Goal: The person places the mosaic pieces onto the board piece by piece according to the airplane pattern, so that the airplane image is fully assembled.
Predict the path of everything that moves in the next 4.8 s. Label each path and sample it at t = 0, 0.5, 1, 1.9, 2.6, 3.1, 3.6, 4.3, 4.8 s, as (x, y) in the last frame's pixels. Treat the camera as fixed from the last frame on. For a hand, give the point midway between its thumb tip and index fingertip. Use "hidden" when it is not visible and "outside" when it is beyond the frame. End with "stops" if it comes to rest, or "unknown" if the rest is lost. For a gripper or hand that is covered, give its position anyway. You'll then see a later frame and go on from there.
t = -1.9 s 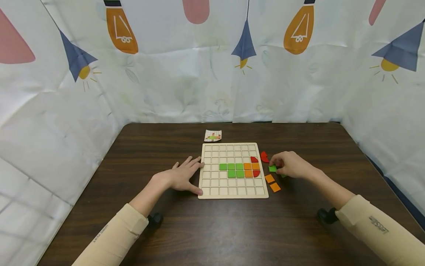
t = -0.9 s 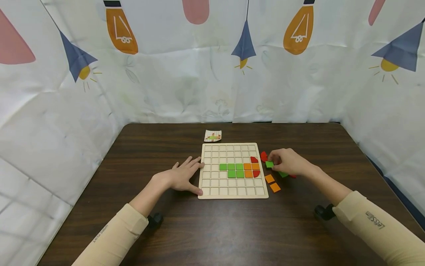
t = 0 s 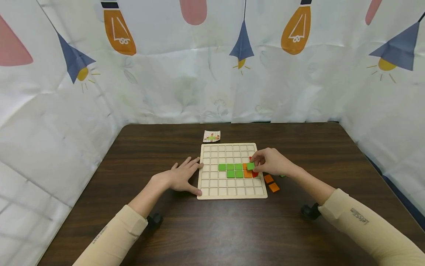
green square tile: (250, 166) (240, 170) (228, 172) (222, 173) stops
right hand: (247, 168) (236, 172) (224, 175) (217, 177) (230, 172) (251, 169) (272, 171) (279, 175) (278, 175)

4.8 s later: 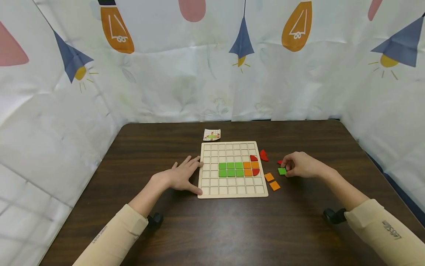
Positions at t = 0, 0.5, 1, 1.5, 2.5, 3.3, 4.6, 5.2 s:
green square tile: (282, 171) (277, 167) (266, 163) (251, 163) (230, 167) (219, 171) (214, 174) (214, 174)
right hand: (279, 173) (274, 169) (263, 165) (246, 165) (226, 170) (213, 174) (208, 175) (223, 168)

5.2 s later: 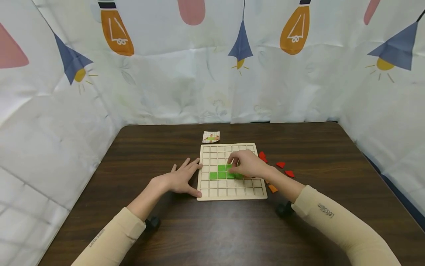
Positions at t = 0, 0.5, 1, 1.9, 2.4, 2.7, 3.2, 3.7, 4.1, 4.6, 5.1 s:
red quarter-circle tile: (262, 154) (262, 154) (262, 154) (263, 153) (263, 153) (263, 151) (254, 152) (241, 158) (233, 161) (222, 165) (216, 166)
right hand: (222, 170) (239, 159) (253, 152) (259, 152) (259, 155) (259, 153) (249, 154) (236, 160) (228, 163) (217, 167) (210, 169)

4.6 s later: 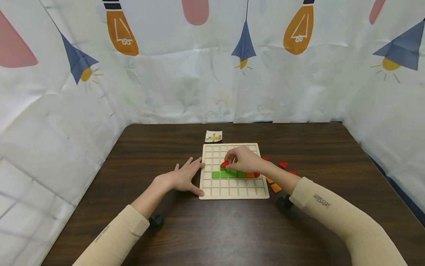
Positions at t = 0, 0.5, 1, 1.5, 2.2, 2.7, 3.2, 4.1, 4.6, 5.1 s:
red quarter-circle tile: (224, 164) (218, 165) stops
right hand: (220, 167) (212, 168) (209, 168) (209, 170) (225, 163) (239, 156) (252, 155) (262, 162) stops

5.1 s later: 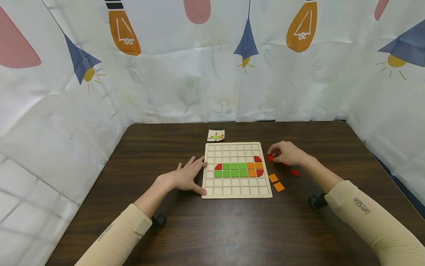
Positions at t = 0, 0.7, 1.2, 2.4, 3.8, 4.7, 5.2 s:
red quarter-circle tile: (270, 158) (268, 155) (255, 155) (235, 166) (214, 174) stops
right hand: (266, 159) (263, 157) (250, 157) (230, 168) (208, 176) (209, 176) (222, 175)

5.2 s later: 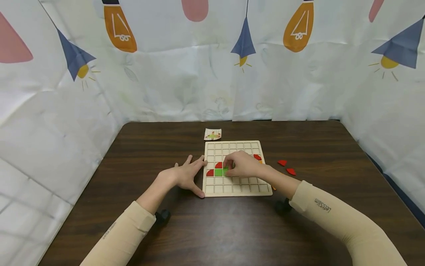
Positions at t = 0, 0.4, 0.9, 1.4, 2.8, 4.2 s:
orange square tile: (272, 177) (272, 177) (272, 177) (272, 177) (273, 173) (256, 160)
right hand: (219, 173) (233, 169) (249, 169) (262, 172) (269, 175) (252, 161)

